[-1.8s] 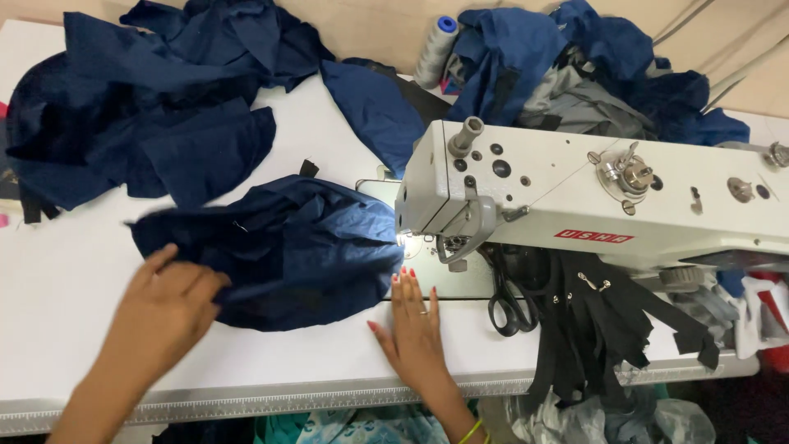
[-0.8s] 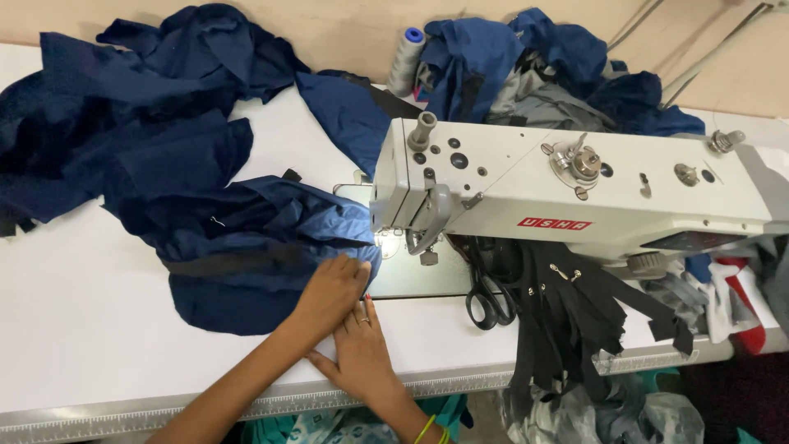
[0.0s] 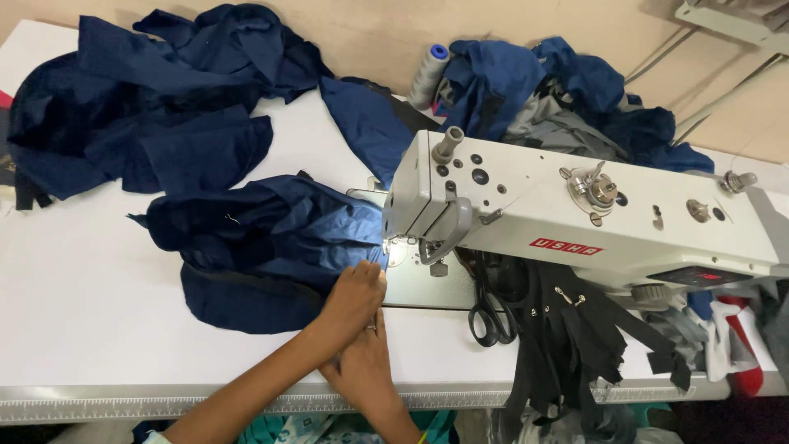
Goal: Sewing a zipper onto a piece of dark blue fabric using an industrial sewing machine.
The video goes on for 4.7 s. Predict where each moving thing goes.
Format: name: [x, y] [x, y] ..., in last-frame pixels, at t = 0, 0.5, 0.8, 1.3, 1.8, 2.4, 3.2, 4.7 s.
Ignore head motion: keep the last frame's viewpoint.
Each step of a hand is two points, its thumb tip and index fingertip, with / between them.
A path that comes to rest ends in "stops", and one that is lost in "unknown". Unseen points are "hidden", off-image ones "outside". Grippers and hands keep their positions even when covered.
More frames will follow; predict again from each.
dark blue fabric piece with black zipper: [265, 250] [269, 255] [270, 258] [281, 256] [283, 263] [294, 254] [279, 261] [295, 264]
left hand: [374, 292]/[378, 280] [377, 285]/[377, 282] [383, 273]/[383, 273] [373, 293]/[372, 288] [379, 289]/[376, 288] [310, 284]/[314, 249] [362, 278]/[366, 259] [377, 284]/[375, 279]
right hand: [317, 361]/[333, 317] [324, 354]/[340, 313] [326, 352]/[344, 312] [328, 355]/[341, 320] [339, 350]/[347, 326] [328, 343]/[348, 305] [328, 347]/[344, 314] [356, 334]/[364, 310]

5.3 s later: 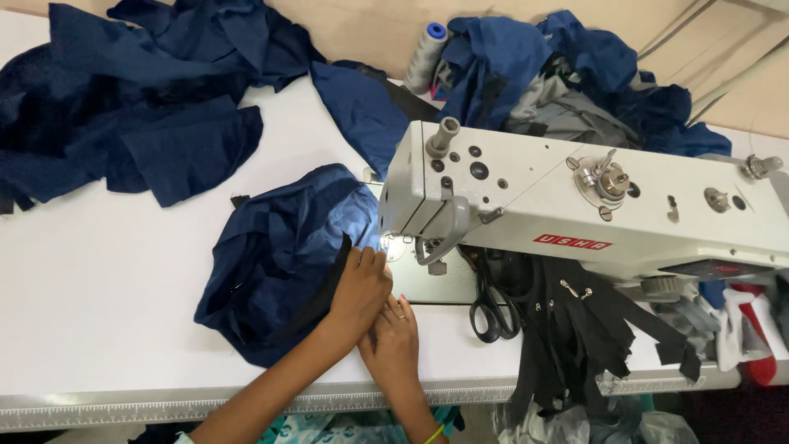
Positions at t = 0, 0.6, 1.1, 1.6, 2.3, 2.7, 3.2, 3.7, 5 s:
left hand: [377, 280]/[373, 277] [371, 244]/[368, 240] [364, 208]/[357, 190] [284, 318]/[277, 270] [313, 287]/[308, 282] [266, 273]/[268, 258] [240, 283]/[237, 264] [266, 182]/[264, 139] [236, 344]/[237, 335]
right hand: [361, 328]/[367, 313] [355, 323]/[372, 290] [357, 323]/[371, 291] [355, 323]/[356, 301] [343, 339]/[344, 321] [345, 340]/[346, 321] [349, 332]/[346, 319] [295, 266]/[292, 262] [296, 354]/[293, 345]

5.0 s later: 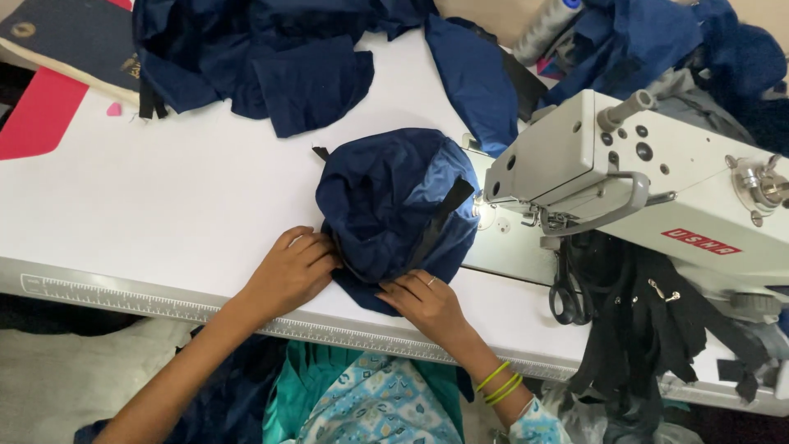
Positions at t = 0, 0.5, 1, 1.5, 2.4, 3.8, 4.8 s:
left hand: [330, 272]/[335, 263] [357, 286]/[354, 268] [361, 285]/[364, 271] [343, 305]/[361, 287] [342, 281]/[362, 263] [340, 326]/[360, 303] [356, 330]/[378, 301]
right hand: [384, 293]/[386, 284] [390, 286]/[396, 279] [390, 295]/[398, 286] [381, 308]/[381, 300] [388, 294]/[385, 283] [394, 324]/[385, 308] [422, 317]/[416, 310]

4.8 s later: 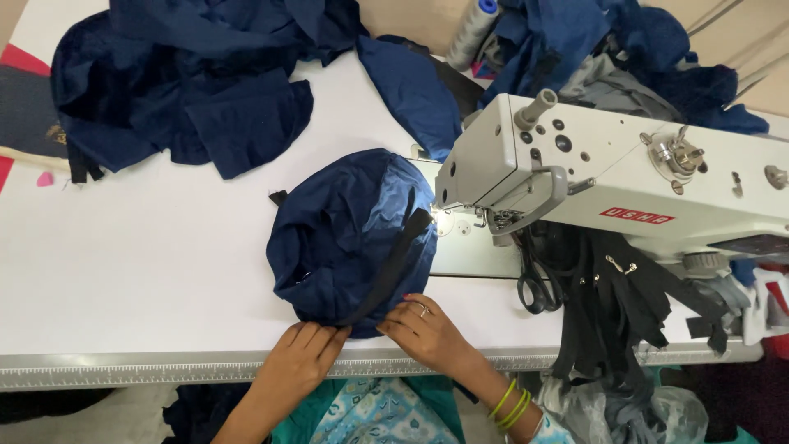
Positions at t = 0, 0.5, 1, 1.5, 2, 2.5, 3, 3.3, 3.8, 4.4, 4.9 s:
left hand: [326, 357]/[344, 324] [319, 351]/[334, 316] [318, 357]/[337, 325] [324, 360]/[341, 330] [334, 349]/[337, 327] [355, 354]/[368, 316] [360, 358]/[370, 328] [362, 347]/[370, 326] [361, 349]/[385, 315] [360, 342]/[387, 313] [370, 330]/[391, 305]
right hand: [388, 332]/[381, 326] [365, 338]/[369, 313] [370, 340]/[372, 326] [384, 346]/[379, 337] [372, 338]/[370, 327] [381, 336]/[379, 328] [378, 291]/[383, 249] [396, 288]/[385, 268] [442, 263]/[425, 244] [442, 261]/[426, 243] [446, 255]/[426, 238]

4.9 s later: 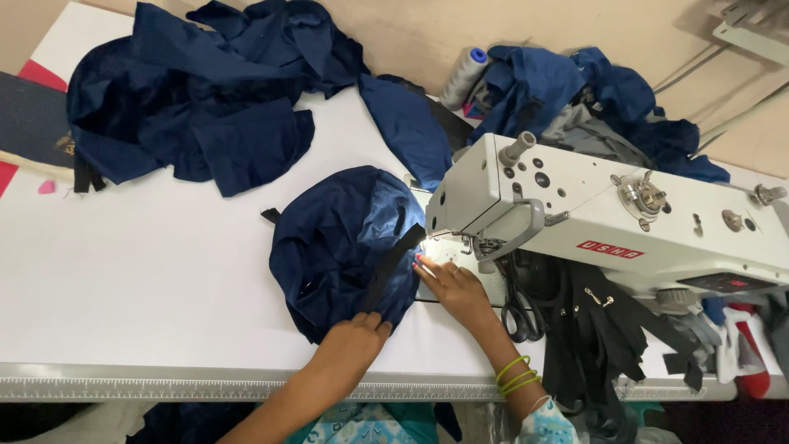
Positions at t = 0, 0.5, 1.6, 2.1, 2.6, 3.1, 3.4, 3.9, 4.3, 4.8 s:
dark blue fabric piece with black zipper: [346, 252] [346, 251] [353, 238] [352, 238] [355, 230] [355, 223] [354, 223] [352, 216] stops
left hand: [365, 349]/[386, 325] [367, 349]/[387, 325] [383, 328]/[398, 305] [385, 328]/[398, 305] [391, 316]/[403, 301] [395, 301]/[404, 286] [396, 305]/[403, 299] [404, 290]/[409, 287] [403, 281]/[408, 274] [404, 281]/[407, 278]

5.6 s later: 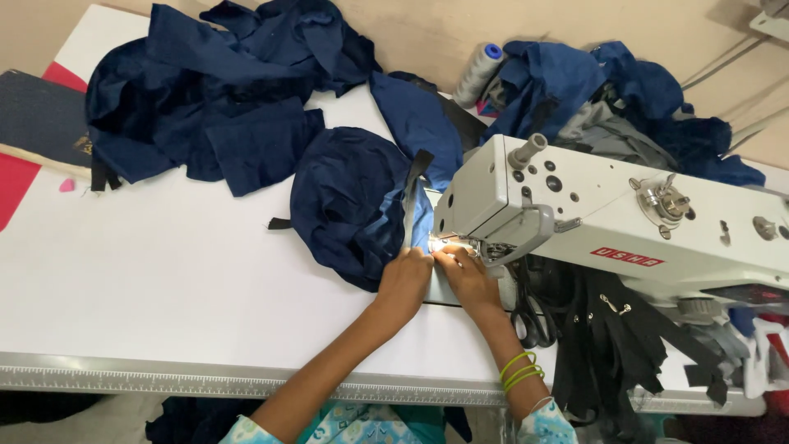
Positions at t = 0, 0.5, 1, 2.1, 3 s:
dark blue fabric piece with black zipper: [360, 207] [363, 201] [366, 203] [357, 222] [364, 224]
left hand: [421, 271]/[424, 267] [392, 283]/[406, 274] [395, 296]/[410, 280] [411, 294]/[422, 273] [424, 283]/[425, 273]
right hand: [448, 270]/[436, 254] [439, 271]/[429, 257] [441, 273]/[431, 257] [442, 282]/[432, 270] [442, 285]/[451, 264]

